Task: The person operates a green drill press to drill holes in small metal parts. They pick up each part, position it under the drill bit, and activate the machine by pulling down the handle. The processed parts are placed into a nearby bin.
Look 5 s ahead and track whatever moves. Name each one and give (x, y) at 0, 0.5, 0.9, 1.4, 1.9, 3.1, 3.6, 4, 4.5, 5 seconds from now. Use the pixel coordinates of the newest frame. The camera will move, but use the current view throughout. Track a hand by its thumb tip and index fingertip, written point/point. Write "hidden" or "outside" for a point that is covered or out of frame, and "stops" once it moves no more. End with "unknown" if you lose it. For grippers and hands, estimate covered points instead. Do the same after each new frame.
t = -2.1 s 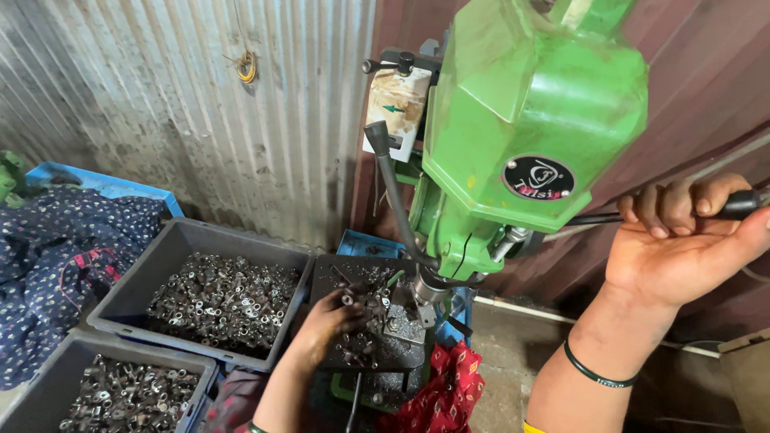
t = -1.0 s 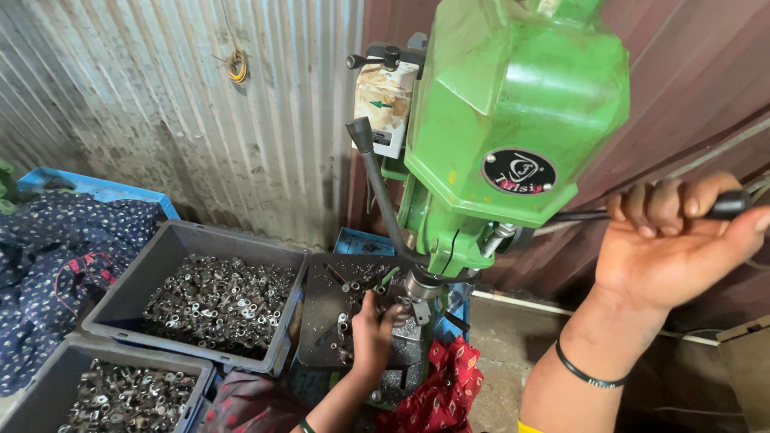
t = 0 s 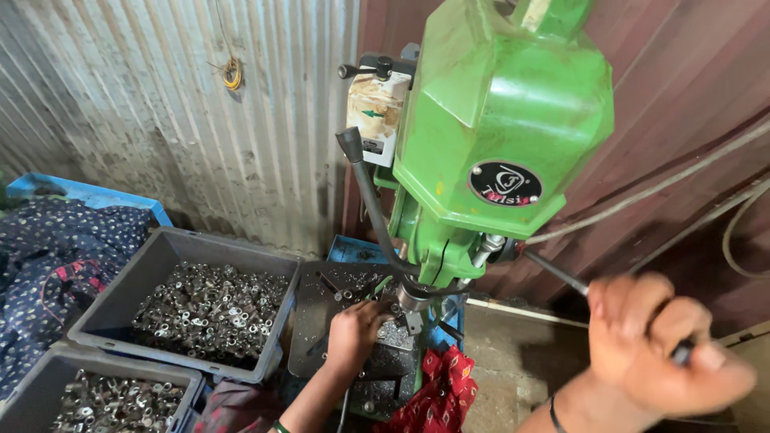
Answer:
black drill press feed handle: (598, 297) (580, 316) (629, 204) (622, 229) (583, 314) (622, 218) (625, 221) (578, 313) (602, 290) (624, 217)
small metal part: hidden hidden hidden hidden hidden (343, 283) (396, 312) (397, 312) (396, 310) (389, 317)
left hand: (388, 315)/(387, 305) (387, 315)/(386, 307) (386, 303)/(383, 304) (389, 319)/(388, 309) (381, 311)/(371, 290) (347, 285)/(350, 269) (403, 320)/(393, 301) (397, 317)/(379, 299) (391, 307)/(386, 305) (384, 323)/(377, 312)
right hand: (717, 348)/(662, 354) (679, 394)/(643, 384) (760, 174)/(704, 209) outside/(704, 245) (677, 383)/(638, 380) (769, 186)/(689, 225) (765, 197)/(698, 220) (670, 386)/(626, 380) outside/(678, 337) (756, 191)/(698, 216)

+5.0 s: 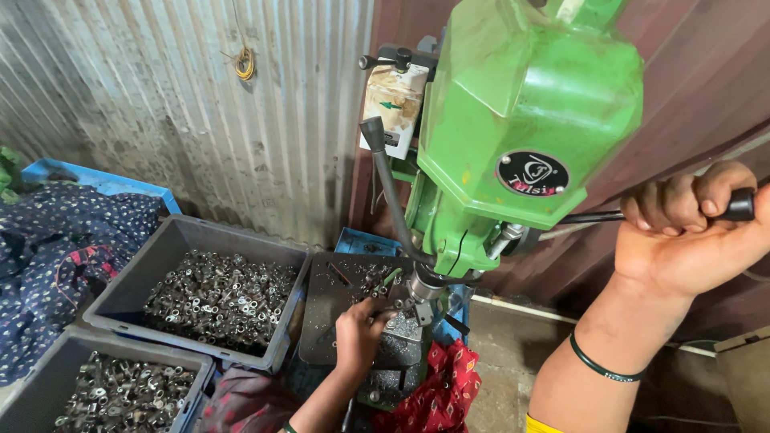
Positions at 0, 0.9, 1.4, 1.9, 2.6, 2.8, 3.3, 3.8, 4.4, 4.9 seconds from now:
black drill press feed handle: (639, 214) (591, 309) (626, 259) (640, 211) (635, 213) (636, 216) (636, 217) (589, 309) (637, 201) (632, 201)
small metal part: hidden hidden hidden hidden (352, 274) (354, 284) (398, 308) (401, 302) (398, 294) (399, 301)
left hand: (392, 314)/(386, 304) (395, 305)/(383, 287) (400, 308)/(391, 298) (363, 289)/(362, 275) (364, 281)/(361, 268) (362, 286)/(358, 274) (401, 309)/(395, 304) (400, 304)/(374, 279) (392, 287)/(387, 296) (392, 306)/(392, 294)
right hand: outside/(715, 214) (684, 381)/(639, 377) outside/(691, 299) (769, 192)/(714, 209) outside/(708, 217) outside/(713, 212) outside/(709, 222) (687, 389)/(638, 378) outside/(703, 219) outside/(694, 209)

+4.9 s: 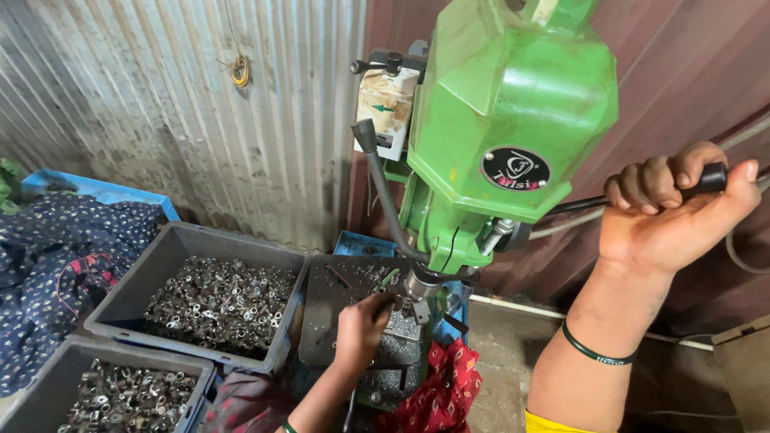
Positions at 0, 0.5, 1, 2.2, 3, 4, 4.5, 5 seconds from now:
black drill press feed handle: (621, 196) (608, 269) (587, 308) (629, 205) (624, 208) (623, 231) (620, 198) (579, 304)
small metal part: hidden hidden hidden (373, 303) (400, 307) (387, 291) (399, 302) (403, 302)
left hand: (390, 306)/(391, 295) (396, 306)/(395, 297) (398, 311)/(395, 300) (379, 318)/(381, 294) (404, 311)/(390, 300) (386, 290)/(378, 290) (395, 311)/(391, 299) (393, 310)/(393, 300)
right hand: (756, 173)/(681, 202) (740, 315)/(669, 314) (681, 379)/(639, 370) (762, 190)/(695, 204) (768, 195)/(693, 204) outside/(691, 254) outside/(689, 200) (681, 386)/(628, 367)

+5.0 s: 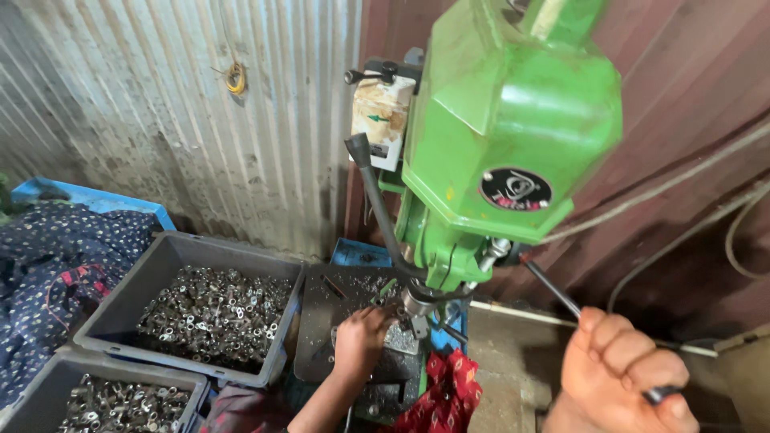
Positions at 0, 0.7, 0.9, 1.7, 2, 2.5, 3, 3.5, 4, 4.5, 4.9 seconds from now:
black drill press feed handle: (581, 318) (624, 245) (625, 225) (623, 225) (626, 226) (623, 226) (582, 323) (588, 318) (622, 203) (621, 209) (586, 320)
small metal part: hidden hidden hidden hidden (361, 321) (393, 316) (396, 317) (399, 314) (389, 316) (401, 318) (401, 316)
left hand: (390, 321)/(391, 311) (379, 317)/(381, 306) (317, 297)/(300, 271) (357, 300)/(357, 288) (366, 325)/(362, 314) (395, 320)/(385, 314) (394, 318)/(390, 304) (395, 317)/(387, 305) (386, 319)/(382, 309) (391, 332)/(396, 319) (394, 321)/(393, 311)
right hand: (688, 405)/(632, 383) (767, 267)/(693, 264) (769, 215)/(699, 221) outside/(696, 224) (767, 227)/(697, 226) outside/(697, 225) (695, 410)/(638, 389) (706, 407)/(648, 376) (755, 176)/(678, 205) (767, 187)/(679, 214) (698, 405)/(640, 380)

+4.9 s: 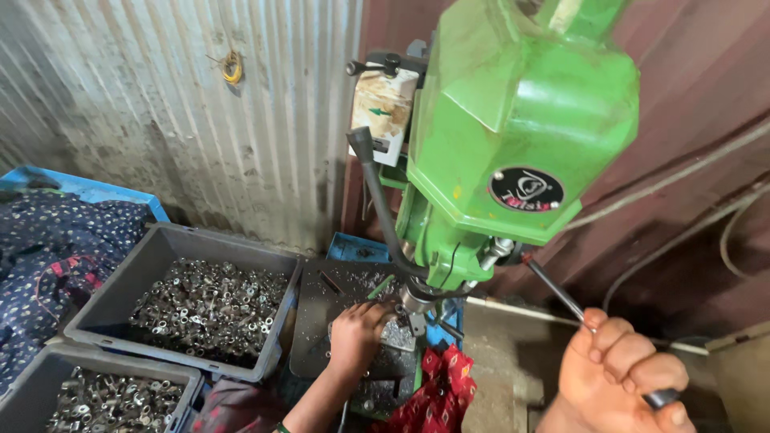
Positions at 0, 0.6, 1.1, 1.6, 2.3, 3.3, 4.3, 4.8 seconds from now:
black drill press feed handle: (585, 320) (604, 284) (624, 206) (623, 207) (622, 226) (630, 230) (583, 322) (631, 247)
small metal part: hidden hidden hidden (360, 308) (398, 310) (386, 305) (394, 311) (381, 305)
left hand: (391, 317)/(390, 306) (394, 313)/(389, 305) (355, 306)/(361, 281) (364, 315)/(359, 289) (401, 318)/(390, 303) (388, 307)/(377, 314) (388, 316)/(386, 301) (383, 316)/(375, 304)
right hand: (695, 406)/(638, 380) (750, 352)/(666, 326) outside/(688, 205) (766, 201)/(677, 215) outside/(688, 249) outside/(692, 250) (679, 414)/(627, 389) outside/(698, 270)

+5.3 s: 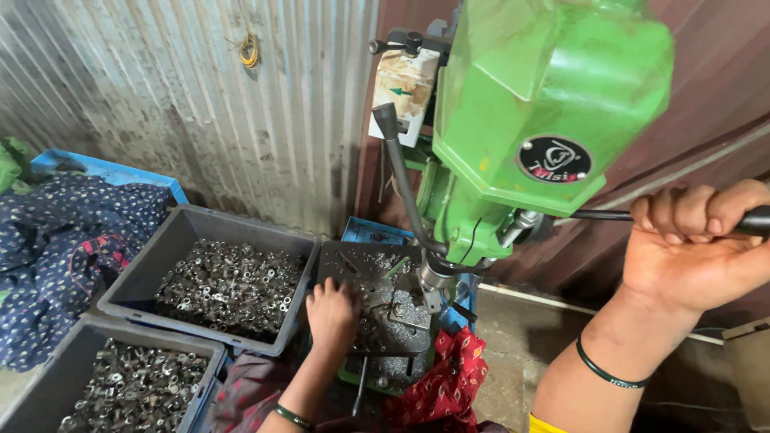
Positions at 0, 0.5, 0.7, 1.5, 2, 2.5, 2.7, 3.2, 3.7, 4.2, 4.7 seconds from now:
black drill press feed handle: (650, 216) (646, 216) (645, 217) (596, 300) (647, 221) (645, 207) (644, 212) (592, 296) (644, 222) (644, 205) (643, 206)
small metal part: hidden (373, 287) (406, 287) (410, 294) (402, 288) (408, 297) (410, 295) (407, 288) (401, 286) hidden hidden
left hand: (362, 299)/(352, 291) (377, 294)/(371, 272) (405, 291)/(402, 275) (405, 300)/(403, 288) (403, 284)/(397, 290) (395, 305)/(392, 298) (405, 303)/(400, 296) (402, 294)/(394, 280) (398, 294)/(391, 284) (383, 342)/(368, 292) (369, 294)/(344, 279)
right hand: outside/(720, 227) outside/(717, 229) outside/(715, 232) (689, 390)/(640, 366) outside/(717, 249) outside/(719, 210) outside/(715, 231) (687, 387)/(632, 359) outside/(712, 244) outside/(718, 208) outside/(713, 212)

